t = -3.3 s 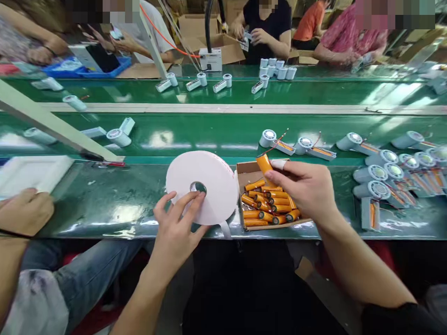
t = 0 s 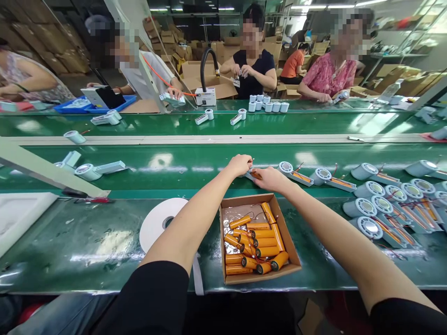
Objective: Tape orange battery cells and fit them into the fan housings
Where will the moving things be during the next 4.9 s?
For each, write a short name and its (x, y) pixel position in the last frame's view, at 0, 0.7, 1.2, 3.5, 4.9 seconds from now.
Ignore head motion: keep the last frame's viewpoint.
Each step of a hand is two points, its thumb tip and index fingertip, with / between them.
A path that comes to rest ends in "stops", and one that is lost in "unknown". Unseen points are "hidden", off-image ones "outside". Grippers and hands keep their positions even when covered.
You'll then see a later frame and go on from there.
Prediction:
white tape roll: (165, 226) (168, 234) (170, 218) (168, 229) (172, 231)
orange battery cell: (256, 175) (261, 184) (313, 196) stops
orange battery cell: hidden hidden hidden (395, 214) (270, 171)
light blue fan housing: (251, 173) (249, 180) (302, 190) stops
light blue fan housing: (98, 170) (98, 170) (98, 170) hidden (264, 165)
left hand: (249, 165)/(250, 167) (172, 265)/(173, 236) (190, 249)/(171, 221) unknown
right hand: (255, 179)/(252, 174) (256, 191)/(256, 186) outside/(234, 328) (387, 216)/(410, 209) (268, 174)/(270, 167)

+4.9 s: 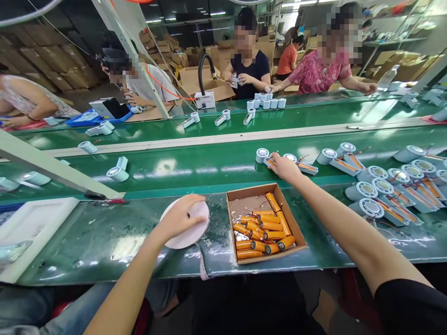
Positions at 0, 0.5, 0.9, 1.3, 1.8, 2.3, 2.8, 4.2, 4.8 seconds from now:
white tape roll: (185, 221) (186, 226) (192, 210) (207, 223) (213, 226) (213, 228) (222, 226) (218, 226) (219, 230)
orange battery cell: (271, 163) (317, 167) stops
light blue fan housing: (265, 157) (308, 166) stops
left hand: (205, 217)/(205, 201) (191, 253)/(192, 226) (206, 241)/(198, 213) (218, 251)/(209, 222) (220, 255)/(213, 224) (222, 255)/(215, 224) (224, 255)/(220, 225) (211, 251)/(218, 231) (224, 251)/(227, 233)
right hand: (270, 166)/(271, 159) (251, 223)/(249, 214) (230, 312)/(240, 318) (270, 199)/(274, 196) (270, 196)/(269, 196) (268, 196)/(262, 196) (264, 203)/(265, 202) (265, 222)/(264, 196) (265, 233)/(268, 209)

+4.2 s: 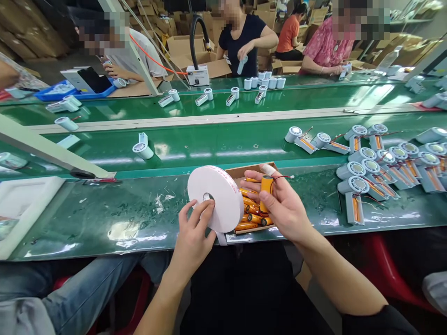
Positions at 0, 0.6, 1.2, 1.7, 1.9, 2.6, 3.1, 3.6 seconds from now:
white tape roll: (214, 198) (217, 199) (171, 205) (168, 207) (168, 207) (168, 207) (168, 207) (174, 190)
orange battery cell: (265, 194) (268, 198) (363, 183) (363, 207) (326, 168) (242, 155) (252, 155) (265, 152)
light blue fan housing: (142, 147) (142, 147) (142, 147) (223, 149) (235, 149) (237, 151) (242, 151) (256, 149)
left hand: (207, 223)/(214, 204) (220, 222)/(224, 204) (176, 209)/(165, 191) unknown
right hand: (262, 191)/(262, 167) (261, 202)/(264, 182) (367, 179)/(378, 172) (362, 194)/(368, 185) (329, 168)/(342, 157) (240, 160)/(240, 154) (248, 156)/(247, 154) (223, 205)/(221, 191)

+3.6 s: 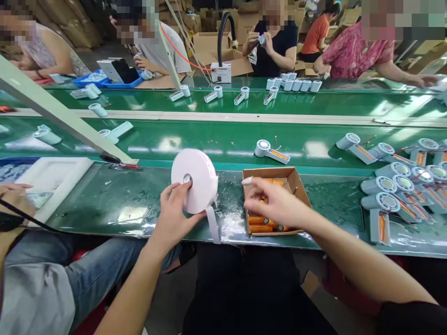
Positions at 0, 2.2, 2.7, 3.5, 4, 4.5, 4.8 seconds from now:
white tape roll: (193, 181) (189, 198) (188, 190) (188, 190) (188, 190) (192, 194) (194, 187)
orange battery cell: hidden hidden hidden (268, 146) (267, 152) (282, 150) (294, 152)
light blue fan housing: (115, 133) (115, 133) (189, 142) (259, 150) (262, 149) (272, 147) (284, 147)

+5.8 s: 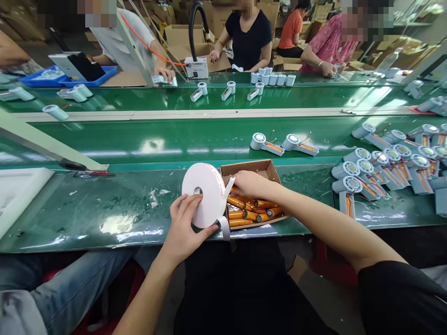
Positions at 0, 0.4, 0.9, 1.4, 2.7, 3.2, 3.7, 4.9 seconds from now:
white tape roll: (203, 195) (201, 199) (216, 201) (211, 197) (158, 189) stops
orange battery cell: hidden (286, 169) (250, 191) (258, 197) hidden hidden (297, 172) (254, 144)
light blue fan housing: hidden hidden hidden hidden (53, 144) (151, 148) (237, 151) (256, 138)
left hand: (215, 223)/(203, 199) (216, 228)/(200, 203) (234, 228)/(220, 207) (222, 225)/(218, 205) (137, 146)/(132, 142) unknown
right hand: (233, 193)/(233, 189) (280, 179)/(291, 167) (259, 204)/(259, 195) (254, 209)/(253, 179) unknown

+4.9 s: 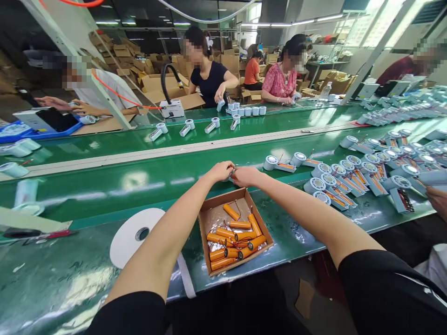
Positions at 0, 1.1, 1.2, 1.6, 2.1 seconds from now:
white tape roll: (140, 237) (134, 236) (121, 246) (154, 242) (174, 240)
left hand: (237, 168)/(237, 168) (163, 265)/(140, 240) (156, 263)/(130, 241) (180, 265)/(158, 242) (187, 268)/(175, 244)
right hand: (235, 183)/(235, 180) outside outside (237, 217)/(239, 211) (234, 211)/(238, 207)

